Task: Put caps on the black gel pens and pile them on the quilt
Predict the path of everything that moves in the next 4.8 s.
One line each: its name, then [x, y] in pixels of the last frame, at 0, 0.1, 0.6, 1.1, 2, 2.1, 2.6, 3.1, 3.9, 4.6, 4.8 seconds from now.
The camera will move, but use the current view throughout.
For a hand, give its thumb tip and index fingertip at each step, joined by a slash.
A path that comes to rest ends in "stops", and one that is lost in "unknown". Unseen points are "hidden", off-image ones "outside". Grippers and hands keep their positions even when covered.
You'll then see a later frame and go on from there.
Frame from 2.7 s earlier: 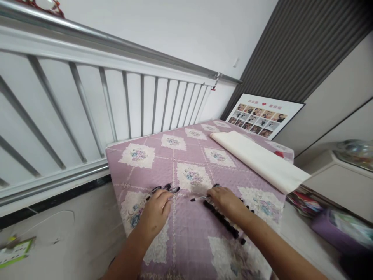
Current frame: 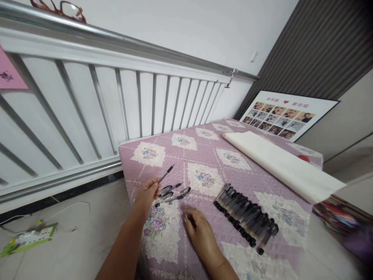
black gel pen: [161, 178] [161, 177] [171, 186] [186, 209] [187, 211] [186, 211] [183, 212] stops
left hand: [160, 182]/[161, 180] [159, 180]/[160, 180] [170, 188]/[172, 195] [180, 211]/[179, 214] [179, 212]/[179, 215] [178, 211]/[178, 214] [175, 211]/[175, 214] stops
right hand: [188, 218]/[184, 215] [189, 216]/[184, 209] [191, 213]/[191, 215] [212, 210]/[212, 208] [202, 214]/[204, 212] [201, 214]/[202, 212] [198, 215]/[198, 214] [197, 216]/[197, 215] [196, 217]/[196, 216] [196, 216]/[196, 217] [195, 215]/[195, 220]

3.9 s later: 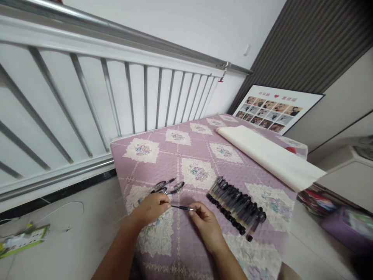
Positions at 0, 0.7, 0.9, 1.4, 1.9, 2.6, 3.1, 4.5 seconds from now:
black gel pen: [176, 207] [176, 207] [175, 207] [176, 206] [175, 206] [175, 207] [175, 205] [167, 194]
left hand: [168, 205]/[168, 209] [168, 207]/[169, 207] [168, 207]/[169, 208] [168, 206]/[169, 206] [168, 206]/[169, 206] [168, 206]/[169, 207] [168, 207]/[169, 206] [167, 195]/[169, 198]
right hand: [189, 210]/[189, 209] [189, 209]/[189, 210] [188, 208]/[188, 213] [188, 209]/[187, 206] [188, 209]/[187, 213] [188, 209]/[188, 216] [187, 209]/[187, 210] [184, 190]/[180, 189]

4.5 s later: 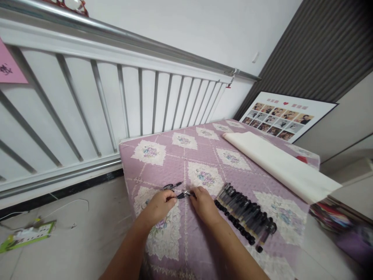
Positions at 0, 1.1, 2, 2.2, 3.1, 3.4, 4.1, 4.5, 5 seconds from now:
black gel pen: [175, 198] [189, 216] [192, 213] [192, 213] [199, 214] [213, 235] [218, 214] [239, 200] [238, 198]
clear and black pen cap: [188, 193] [204, 216] [204, 215] [204, 214] [208, 209] [221, 226] [226, 206] [247, 193] [245, 191]
left hand: [176, 199]/[177, 202] [182, 218]/[186, 221] [185, 213]/[189, 218] [184, 214]/[188, 216] [188, 218]/[190, 217] [195, 236]/[194, 231] [208, 217]/[206, 214] [230, 202]/[231, 202] [205, 210]/[208, 203]
right hand: [192, 195]/[187, 193] [202, 216]/[201, 210] [205, 215]/[203, 207] [204, 215]/[202, 207] [214, 217]/[208, 219] [215, 234]/[208, 234] [290, 203]/[280, 200] [285, 200]/[275, 198] [268, 199]/[257, 196]

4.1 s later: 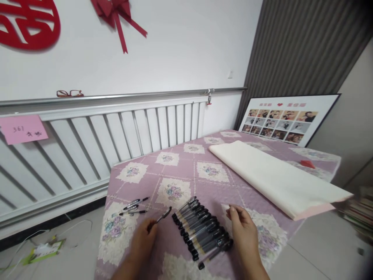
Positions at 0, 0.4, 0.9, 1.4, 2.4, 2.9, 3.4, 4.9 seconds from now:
black gel pen: [159, 219] [185, 208] [183, 205] stops
black gel pen: [136, 212] [136, 212] [136, 212] [136, 211] [133, 230] [117, 231] [119, 235] [136, 253]
clear and black pen cap: [167, 212] [192, 201] stops
left hand: [155, 224]/[157, 223] [183, 211]/[185, 211] [157, 219]/[161, 212] [130, 215]/[133, 210] [130, 234]/[132, 236] [119, 237]/[120, 240] [121, 239]/[123, 239] [138, 253]/[143, 251]
right hand: [230, 208]/[228, 207] [225, 204]/[223, 205] [203, 204]/[200, 203] [163, 229]/[159, 229] [155, 236]/[150, 238] [140, 248]/[134, 244] [139, 252]/[134, 256] [149, 242]/[147, 241]

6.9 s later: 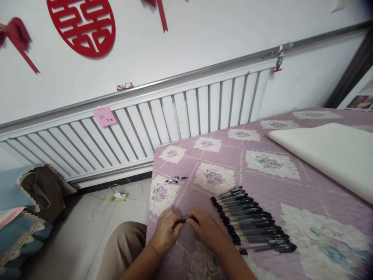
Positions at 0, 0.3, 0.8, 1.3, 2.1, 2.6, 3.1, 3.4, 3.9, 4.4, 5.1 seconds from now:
black gel pen: [179, 222] [179, 222] [180, 223] [182, 223] [184, 218] [183, 217] [183, 217] [183, 217] [187, 218] stops
clear and black pen cap: [173, 183] [173, 183] [173, 183] [173, 183] [173, 183] [173, 183] [171, 183] [177, 200] [202, 204] [205, 205] [194, 214]
left hand: [180, 223]/[182, 221] [180, 224]/[182, 222] [181, 224]/[184, 222] [181, 224]/[184, 220] [174, 210]/[176, 204] [171, 185]/[173, 181] [169, 186]/[171, 187] [173, 203]/[175, 201] [185, 220]/[187, 209] [182, 216]/[185, 216] [183, 219]/[185, 219]
right hand: [189, 219]/[189, 223] [189, 219]/[190, 224] [190, 221]/[189, 223] [190, 223]/[188, 222] [197, 215]/[193, 216] [197, 216]/[193, 218] [197, 214]/[193, 215] [197, 212]/[192, 209] [205, 203]/[203, 204] [208, 203]/[205, 200] [198, 214]/[192, 209]

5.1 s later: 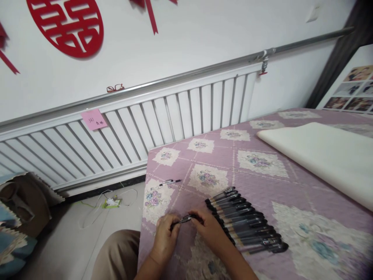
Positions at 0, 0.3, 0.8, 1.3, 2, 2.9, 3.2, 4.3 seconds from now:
black gel pen: [180, 222] [179, 222] [185, 224] [200, 201] [225, 194] [221, 194] stops
black gel pen: [170, 183] [170, 183] [170, 183] [170, 183] [170, 183] [171, 185] [173, 195] [176, 216]
clear and black pen cap: [187, 219] [186, 220] [189, 220] [207, 197] [234, 191] [231, 189] stops
clear and black pen cap: [169, 181] [169, 181] [169, 181] [169, 181] [169, 181] [169, 185] [170, 194] [164, 206]
left hand: [177, 224]/[179, 224] [176, 225]/[179, 225] [180, 228]/[184, 220] [197, 203]/[201, 203] [226, 196]/[224, 196] [168, 188]/[172, 184] [169, 198]/[173, 192] [163, 208]/[167, 202]
right hand: [192, 218]/[186, 213] [192, 220]/[186, 216] [194, 220]/[187, 213] [222, 202]/[220, 193] [253, 194]/[249, 191] [211, 203]/[206, 200] [204, 208]/[198, 205] [173, 227]/[169, 225]

